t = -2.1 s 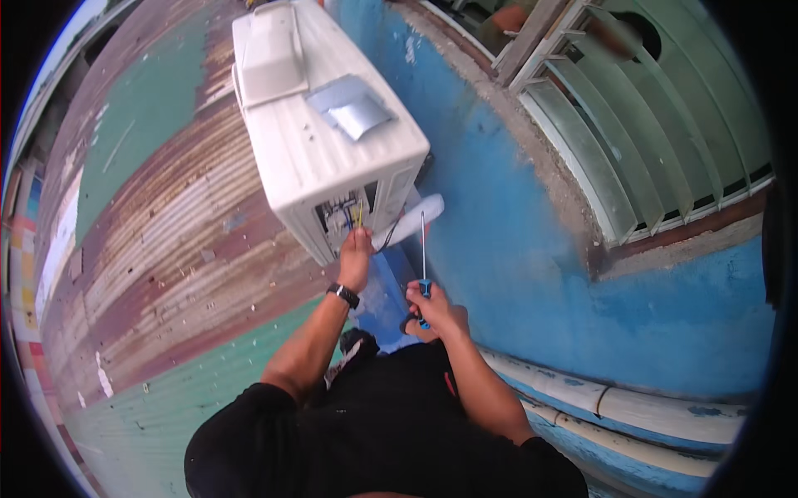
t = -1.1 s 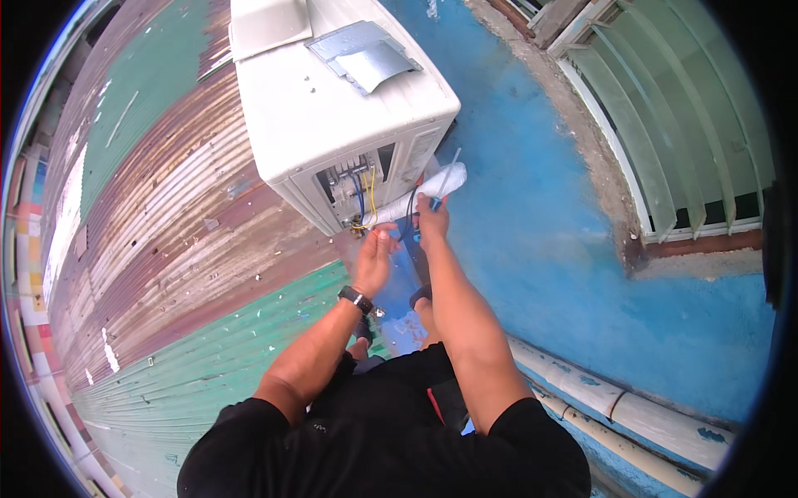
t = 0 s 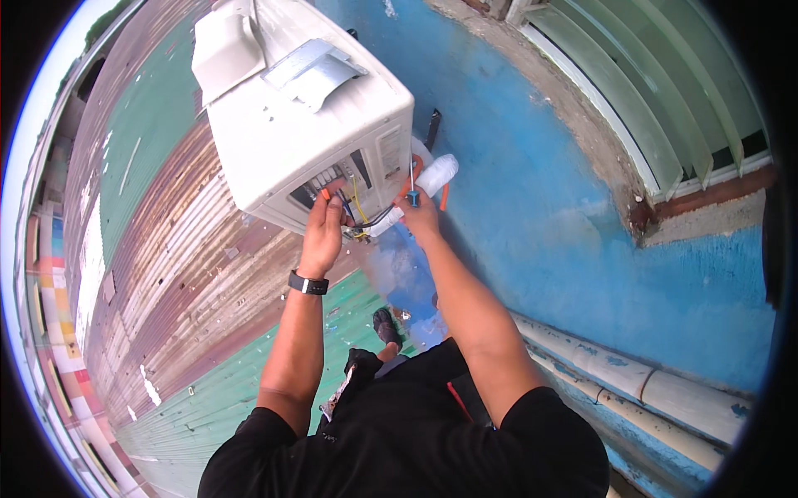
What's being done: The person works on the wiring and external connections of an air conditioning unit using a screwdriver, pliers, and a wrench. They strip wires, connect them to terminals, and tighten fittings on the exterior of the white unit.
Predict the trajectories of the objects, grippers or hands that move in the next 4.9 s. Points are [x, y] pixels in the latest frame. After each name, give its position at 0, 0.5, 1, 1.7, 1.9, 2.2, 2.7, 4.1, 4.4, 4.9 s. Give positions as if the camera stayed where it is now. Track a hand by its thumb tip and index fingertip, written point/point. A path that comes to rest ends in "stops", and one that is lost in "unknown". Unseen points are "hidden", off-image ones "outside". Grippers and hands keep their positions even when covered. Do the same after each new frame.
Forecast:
blue and black screwdriver: [413, 194] [402, 201] [403, 206] [412, 217] [428, 232] [462, 277] [262, 134] [262, 127] stops
dark green-handled pliers: hidden hidden hidden [416, 19] [416, 19] [416, 19] [416, 19] [444, 310] [439, 270] [418, 263]
orange-sleeved cable with black wires: [389, 209] [388, 216] [381, 220] [392, 218] [390, 216] [385, 211] [362, 224] [369, 210] [368, 218] [356, 233]
left hand: [337, 199]/[346, 186] [353, 238]/[342, 226] [344, 224]/[346, 221] [363, 229]/[364, 226] [370, 231]/[373, 231] [380, 229]/[390, 238] [364, 216]/[381, 223] [384, 207]/[393, 208] [383, 216]/[395, 222] [395, 238]/[402, 245]
right hand: [396, 199]/[403, 190] [383, 203]/[394, 191] [381, 208]/[392, 198] [396, 222]/[406, 207] [411, 236]/[419, 223] [458, 295]/[465, 265] [285, 144]/[263, 122] [445, 300]/[442, 295] [439, 300]/[437, 280] [433, 297]/[429, 279]

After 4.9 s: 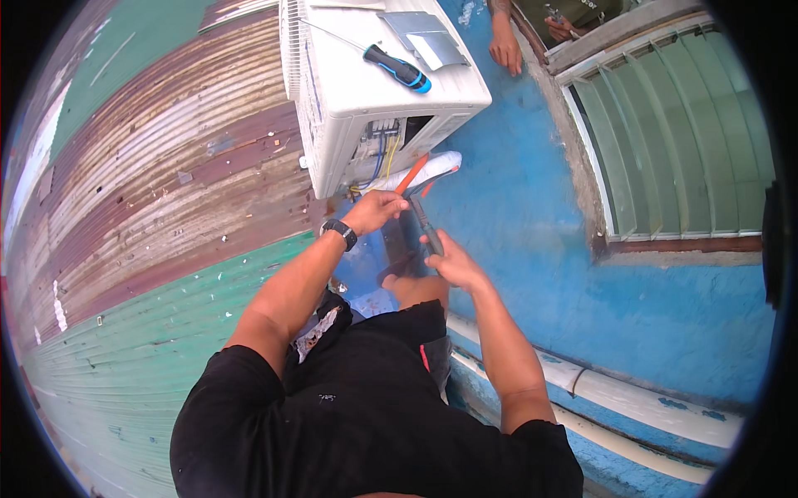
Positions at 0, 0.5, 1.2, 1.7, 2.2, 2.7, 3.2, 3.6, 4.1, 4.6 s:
dark green-handled pliers: [426, 227] [429, 251] [451, 237] [447, 235] [440, 236] [454, 238] [445, 242] [435, 247] [416, 274] [449, 231]
orange-sleeved cable with black wires: [408, 179] [409, 176] [414, 179] [413, 182] [411, 183] [413, 182] [413, 183] [412, 185] [421, 173] [425, 182]
left hand: [404, 201]/[405, 210] [406, 200]/[401, 199] [433, 206]/[427, 206] [429, 212]/[424, 213] [430, 222]/[426, 221] [430, 222]/[423, 220] [434, 227]/[427, 224] [427, 233]/[422, 232] [425, 202]/[423, 205] [437, 218]/[435, 218]
right hand: [430, 260]/[426, 245] [436, 258]/[423, 244] [449, 262]/[459, 235] [444, 259]/[458, 232] [432, 250]/[443, 243] [437, 262]/[447, 260] [434, 263]/[447, 249] [424, 264]/[433, 261] [407, 278]/[402, 276] [439, 255]/[462, 228]

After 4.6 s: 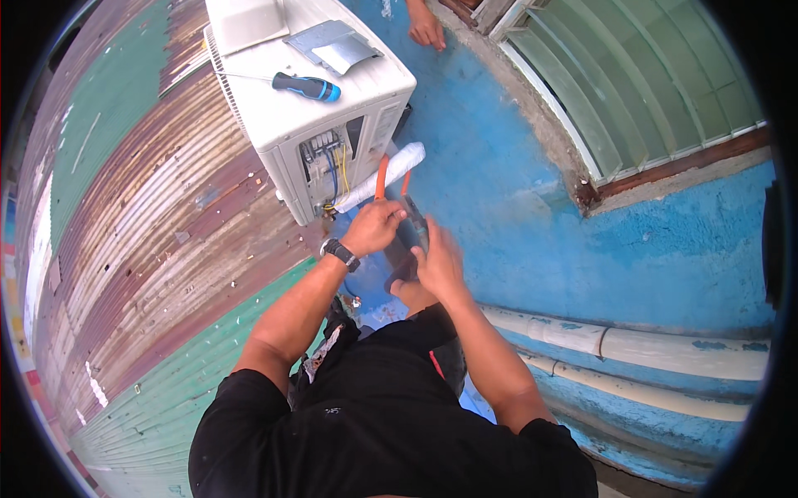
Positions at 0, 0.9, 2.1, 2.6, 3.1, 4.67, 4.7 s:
dark green-handled pliers: [416, 224] [416, 227] [406, 231] [425, 250] [435, 233] [420, 234] [420, 234]
left hand: [402, 214]/[402, 215] [401, 219]/[401, 220] [394, 227]/[388, 232] [412, 233]/[387, 234] [408, 218]/[399, 212] [407, 224]/[400, 225] [406, 224]/[400, 224]
right hand: [416, 250]/[432, 217] [414, 249]/[426, 233] [404, 253]/[414, 242] [407, 252]/[411, 256] [425, 262]/[426, 249] stops

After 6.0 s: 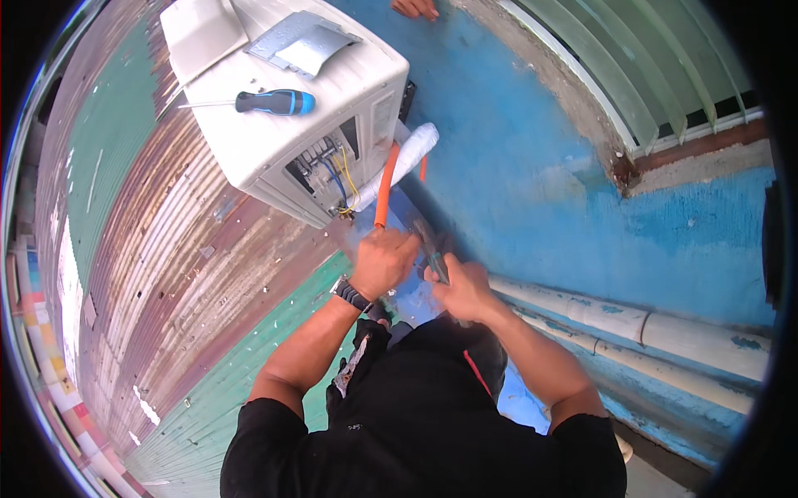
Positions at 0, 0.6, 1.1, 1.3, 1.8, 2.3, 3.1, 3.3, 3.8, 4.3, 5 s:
dark green-handled pliers: [431, 253] [420, 241] [427, 236] [423, 243] [423, 244] [412, 237] [436, 242] [475, 233] [443, 91] [268, 9] [211, 29]
orange-sleeved cable with black wires: [384, 192] [392, 186] [383, 192] [378, 191] [379, 191] [391, 186] [382, 198] [395, 193] [381, 181] [370, 203] [357, 193]
left hand: [412, 249]/[413, 246] [402, 234]/[408, 238] [416, 252]/[421, 243] [406, 241]/[409, 229] [404, 246]/[409, 236] [403, 230]/[407, 238] [414, 235]/[398, 255] [435, 235]/[408, 251] [375, 213]/[390, 211] [352, 229]/[364, 220] [325, 195]/[329, 192]
right hand: [436, 286]/[440, 273] [437, 258]/[437, 239] [439, 268]/[440, 256] [439, 277]/[439, 259] [432, 285]/[435, 270] [433, 260]/[433, 240] [431, 275]/[432, 265] [468, 243]/[473, 234] [453, 134]/[466, 112] [288, 25]/[307, 8] [251, 97]/[261, 72]

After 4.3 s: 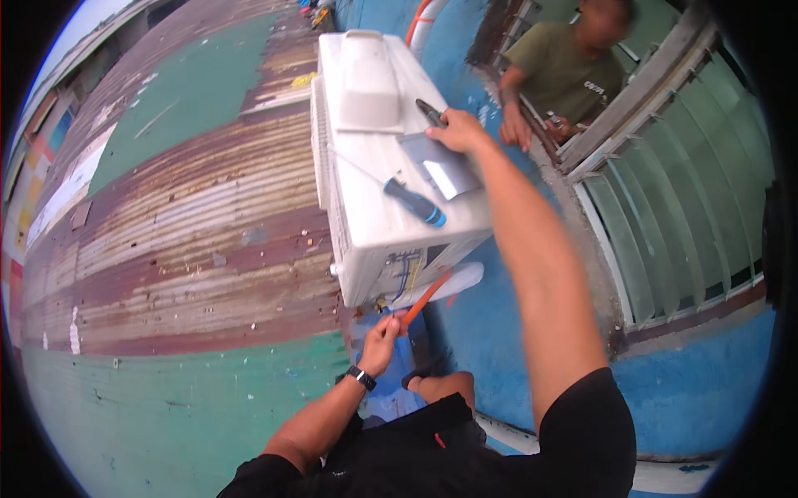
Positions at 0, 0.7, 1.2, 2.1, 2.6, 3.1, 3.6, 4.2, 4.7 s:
blue and black screwdriver: [395, 189] [395, 189] [419, 186] [436, 322] [436, 317] [435, 310] [439, 304] stops
orange-sleeved cable with black wires: [419, 305] [410, 292] [422, 286] stops
left hand: [397, 319]/[406, 316] [386, 281]/[387, 280] [395, 269]/[399, 269] [392, 266]/[396, 268] [393, 266]/[397, 268] [393, 266]/[397, 269] [393, 266]/[396, 267] stops
right hand: [428, 131]/[444, 123] [401, 183]/[413, 167] [423, 197]/[429, 182] [442, 335]/[449, 319] [442, 329]/[449, 314] [445, 325]/[450, 315] [449, 320]/[456, 303] stops

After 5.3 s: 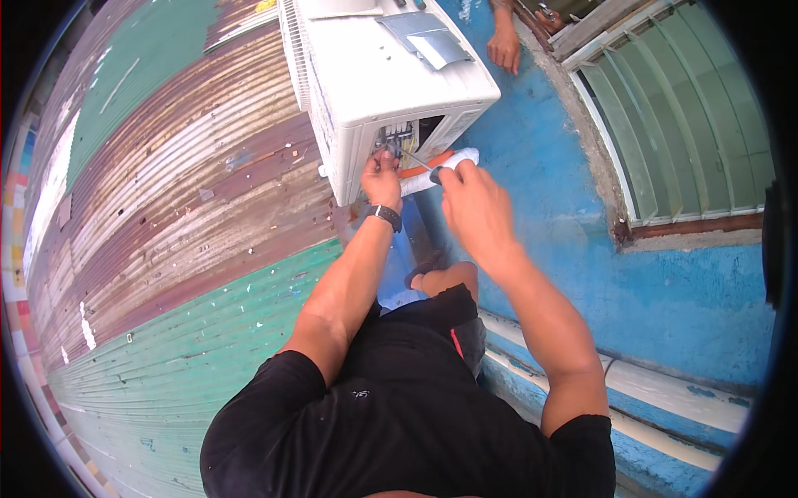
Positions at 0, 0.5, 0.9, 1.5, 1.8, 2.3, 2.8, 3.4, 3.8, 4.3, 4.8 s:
blue and black screwdriver: [436, 174] [437, 175] [440, 181] [440, 180] [434, 183] [433, 181] [430, 182] [456, 215] [455, 211] [446, 195] [442, 189]
left hand: [387, 152]/[388, 150] [386, 153]/[388, 153] [389, 152]/[390, 151] [394, 156]/[394, 154] [394, 156]/[394, 153] [392, 155]/[393, 152] [388, 163]/[381, 157] [391, 180]/[391, 175] [398, 169]/[399, 161] [392, 161]/[394, 160] [389, 160]/[390, 160]
right hand: [451, 195]/[448, 175] [453, 196]/[450, 180] [450, 189]/[455, 176] [451, 201]/[453, 174] [440, 192]/[441, 176] [440, 194]/[447, 166] [436, 199]/[437, 177] [456, 219]/[459, 210] [454, 224]/[462, 208] [450, 208]/[457, 188] [447, 202]/[452, 185]

